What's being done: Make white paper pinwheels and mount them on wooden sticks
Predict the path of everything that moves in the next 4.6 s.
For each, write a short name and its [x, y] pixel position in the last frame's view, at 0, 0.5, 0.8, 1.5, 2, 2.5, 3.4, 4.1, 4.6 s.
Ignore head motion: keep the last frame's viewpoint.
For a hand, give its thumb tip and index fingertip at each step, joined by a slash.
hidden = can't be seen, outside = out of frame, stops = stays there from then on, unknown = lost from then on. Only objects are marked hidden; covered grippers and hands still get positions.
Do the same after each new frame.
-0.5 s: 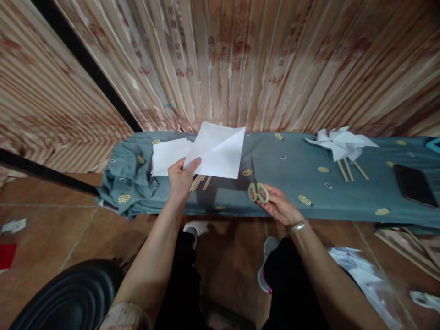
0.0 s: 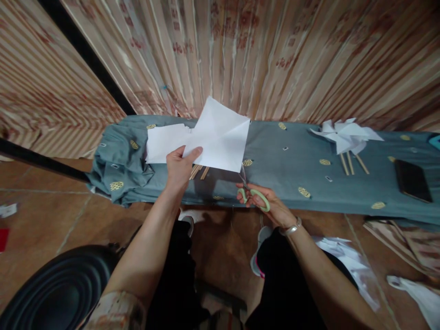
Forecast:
creased white paper square: [219, 137] [225, 140] [225, 141] [225, 142] [225, 145] [224, 145] [225, 145] [228, 147] [233, 150]
left hand: [204, 148]/[199, 147] [209, 150]/[204, 150] [210, 151]/[204, 151] [209, 151]/[204, 152] [208, 150]/[204, 151] [207, 150]/[203, 152] [208, 149]/[203, 151] [212, 153]/[208, 152] [216, 155]/[212, 156]
right hand: [252, 197]/[237, 186] [251, 196]/[238, 186] [249, 197]/[237, 186] [247, 199]/[237, 187] [244, 201]/[236, 188] stops

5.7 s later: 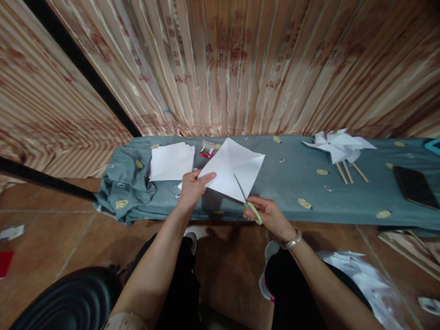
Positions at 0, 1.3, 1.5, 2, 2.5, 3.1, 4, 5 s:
creased white paper square: [233, 169] [235, 170] [235, 170] [228, 166] [237, 183] [261, 171] [225, 156] [232, 159]
green-handled scissors: [247, 201] [249, 200] [249, 201] [249, 203] [282, 179] [281, 171] [253, 201] [247, 200]
left hand: [219, 175]/[214, 175] [221, 176]/[217, 173] [221, 176]/[217, 173] [215, 174]/[211, 172] [223, 185]/[218, 184] [226, 173]/[223, 164] [231, 167]/[221, 157] [235, 171]/[230, 165]
right hand: [243, 214]/[244, 210] [242, 212]/[247, 214] [242, 212]/[248, 214] [249, 215]/[244, 212] [267, 189]/[271, 175] [266, 176]/[271, 171] [244, 208]/[245, 202] [238, 208]/[240, 212]

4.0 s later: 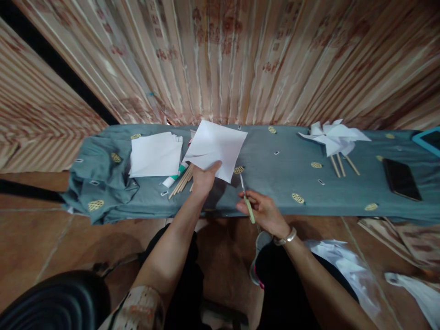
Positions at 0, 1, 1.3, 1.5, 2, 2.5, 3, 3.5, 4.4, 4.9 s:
creased white paper square: [216, 148] [223, 152] [225, 152] [224, 152] [223, 151] [222, 151] [221, 151] [221, 152] [225, 155] [229, 157]
green-handled scissors: [246, 199] [239, 199] [239, 200] [239, 198] [238, 198] [238, 198] [237, 198] [237, 197] stops
left hand: [222, 161]/[211, 150] [226, 166]/[221, 159] [227, 167]/[220, 155] [227, 166]/[219, 155] [225, 166]/[218, 154] [224, 165]/[215, 154] [224, 165]/[216, 155] [222, 168]/[218, 159] [226, 170]/[221, 160] [229, 173]/[223, 164]
right hand: [236, 207]/[237, 199] [230, 208]/[231, 210] [230, 209]/[233, 211] [229, 210]/[233, 209] [229, 209]/[232, 209] [229, 209]/[231, 207] [227, 209]/[231, 206] [227, 208]/[231, 205] [228, 206]/[231, 202] [228, 204]/[231, 201]

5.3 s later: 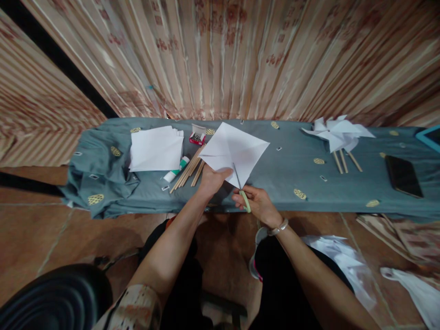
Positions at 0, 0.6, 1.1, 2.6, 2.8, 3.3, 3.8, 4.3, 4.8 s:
creased white paper square: [233, 152] [235, 154] [235, 154] [235, 155] [234, 157] [228, 157] [229, 173] [231, 163] [229, 160]
green-handled scissors: [242, 189] [243, 188] [242, 188] [242, 188] [241, 188] [242, 201] [260, 202] [249, 200] [248, 198]
left hand: [232, 170]/[227, 161] [235, 172]/[230, 166] [235, 173]/[230, 166] [235, 172]/[231, 169] [235, 173]/[231, 168] [227, 173]/[224, 167] [219, 180]/[219, 179] [217, 164]/[223, 165] [227, 175]/[224, 169]
right hand: [231, 199]/[233, 196] [232, 196]/[232, 196] [231, 195]/[232, 196] [230, 194]/[231, 196] [229, 194]/[231, 197] [236, 208]/[236, 213] [257, 208]/[251, 214] [238, 205]/[245, 215] [239, 204]/[242, 213]

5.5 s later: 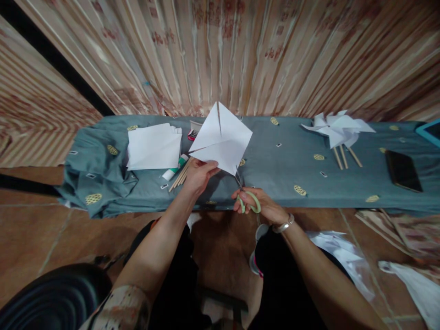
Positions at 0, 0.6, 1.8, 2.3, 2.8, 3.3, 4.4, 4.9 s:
right hand: [238, 193]/[235, 202] [235, 193]/[232, 198] [235, 194]/[233, 199] [233, 197]/[233, 198] [231, 198]/[232, 197] [231, 197]/[232, 197] [227, 198]/[231, 198] [230, 197]/[231, 201]

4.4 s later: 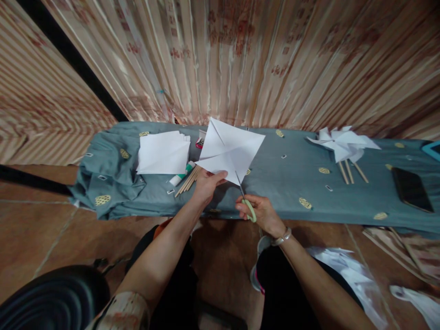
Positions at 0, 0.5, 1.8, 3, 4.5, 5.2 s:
creased white paper square: [229, 150] [230, 151] [242, 159] [240, 158] [236, 163] [227, 154]
left hand: [231, 172]/[223, 169] [230, 173]/[222, 167] [240, 182]/[232, 176] [238, 181]/[231, 176] [238, 181]/[230, 176] [230, 174]/[223, 169]
right hand: [234, 207]/[236, 206] [237, 205]/[237, 209] [238, 203]/[239, 202] [236, 202]/[238, 203] [240, 200]/[237, 203] [240, 205]/[238, 210]

